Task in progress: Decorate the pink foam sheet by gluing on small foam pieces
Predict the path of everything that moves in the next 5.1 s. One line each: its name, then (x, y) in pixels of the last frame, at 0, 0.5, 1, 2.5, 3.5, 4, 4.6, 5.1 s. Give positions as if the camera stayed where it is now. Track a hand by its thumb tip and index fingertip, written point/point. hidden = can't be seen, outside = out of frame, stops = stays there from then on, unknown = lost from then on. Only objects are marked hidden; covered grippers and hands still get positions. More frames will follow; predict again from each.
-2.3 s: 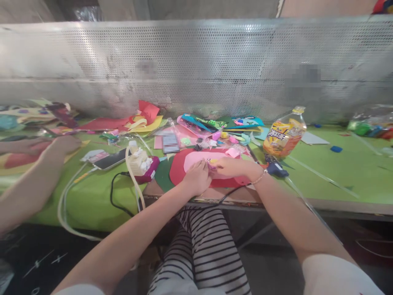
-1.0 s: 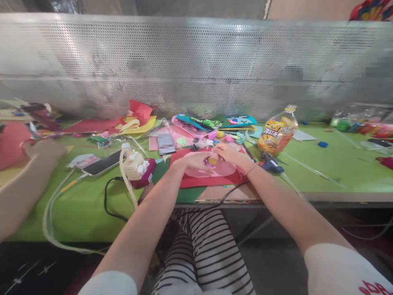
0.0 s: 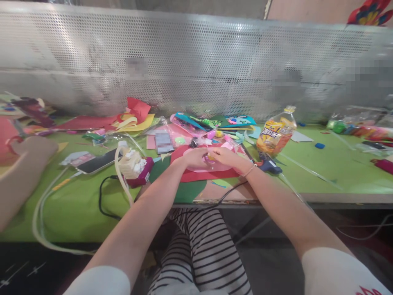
left hand: (211, 169)/(212, 155) (212, 167)/(212, 154) (211, 169)/(211, 156) (209, 159)/(211, 156) (212, 161)/(212, 156) stops
right hand: (210, 154)/(211, 158) (210, 157)/(209, 159) (210, 160)/(209, 162) (213, 147)/(209, 148) stops

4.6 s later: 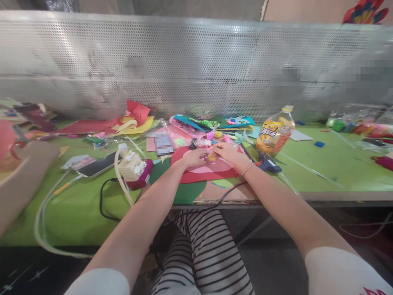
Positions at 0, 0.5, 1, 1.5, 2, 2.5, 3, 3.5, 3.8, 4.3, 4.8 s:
left hand: (210, 164)/(212, 155) (211, 165)/(211, 156) (211, 165)/(211, 155) (210, 166)/(210, 154) (211, 164)/(210, 153) (211, 155)/(208, 158) (206, 151)/(204, 154) (206, 153)/(203, 158) (205, 149)/(205, 154) stops
right hand: (209, 150)/(211, 152) (211, 155)/(210, 151) (211, 150)/(217, 157) (211, 157)/(217, 164) (209, 154)/(210, 161) (214, 154)/(216, 160) (218, 162)/(218, 166) (215, 162)/(218, 167) (215, 161)/(220, 166) (214, 163)/(216, 168) (212, 163)/(215, 168)

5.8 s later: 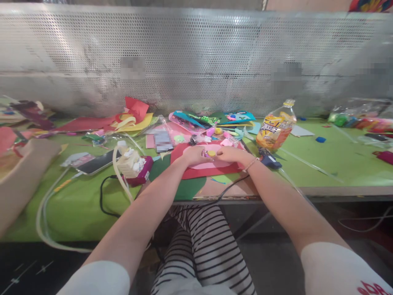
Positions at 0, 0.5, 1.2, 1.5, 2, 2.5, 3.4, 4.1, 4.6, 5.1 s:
left hand: (213, 161)/(203, 157) (213, 160)/(203, 157) (210, 159)/(203, 158) (210, 159)/(203, 158) (211, 160)/(203, 158) (208, 157)/(203, 156) (208, 144)/(207, 143) (213, 167)/(208, 148) (213, 165)/(204, 147) (213, 165)/(205, 148)
right hand: (213, 157)/(219, 162) (216, 158)/(221, 162) (213, 156)/(219, 161) (210, 155)/(219, 161) (210, 155)/(218, 161) (209, 153)/(218, 160) (212, 144)/(209, 145) (212, 149)/(212, 150) (211, 150)/(212, 150) (211, 148)/(217, 153)

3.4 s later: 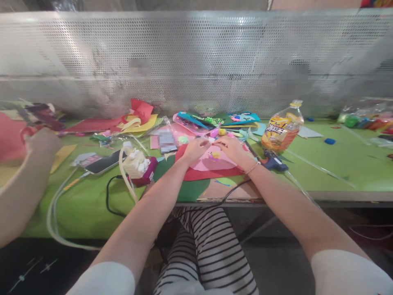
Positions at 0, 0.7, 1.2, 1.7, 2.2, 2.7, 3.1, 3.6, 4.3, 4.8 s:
left hand: (213, 145)/(211, 145) (218, 168)/(213, 149) stops
right hand: (217, 145)/(213, 146) (217, 151)/(216, 151) (216, 152)/(217, 151) (215, 150)/(221, 154) (219, 146)/(214, 146) (219, 147)/(215, 146) (215, 151)/(212, 150) stops

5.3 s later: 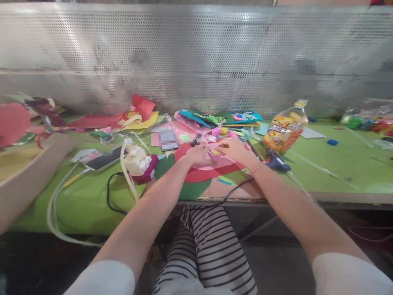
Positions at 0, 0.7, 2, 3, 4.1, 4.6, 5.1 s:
left hand: (219, 165)/(211, 150) (220, 149)/(216, 153) (210, 149)/(212, 153) (210, 158)/(208, 154) (213, 158)/(205, 156) stops
right hand: (215, 148)/(217, 152) (217, 152)/(219, 151) (219, 155)/(216, 155) (217, 156)/(218, 156) (217, 155)/(221, 156) (214, 153)/(216, 146) (213, 154)/(213, 144)

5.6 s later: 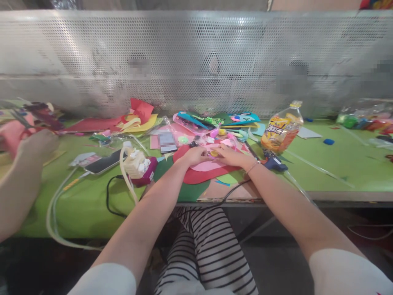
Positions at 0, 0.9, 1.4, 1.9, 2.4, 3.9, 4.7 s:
left hand: (213, 159)/(204, 158) (209, 158)/(202, 158) (196, 144)/(194, 144) (188, 140)/(177, 136) (185, 138)/(176, 133) (216, 159)/(216, 147) (212, 159)/(214, 148)

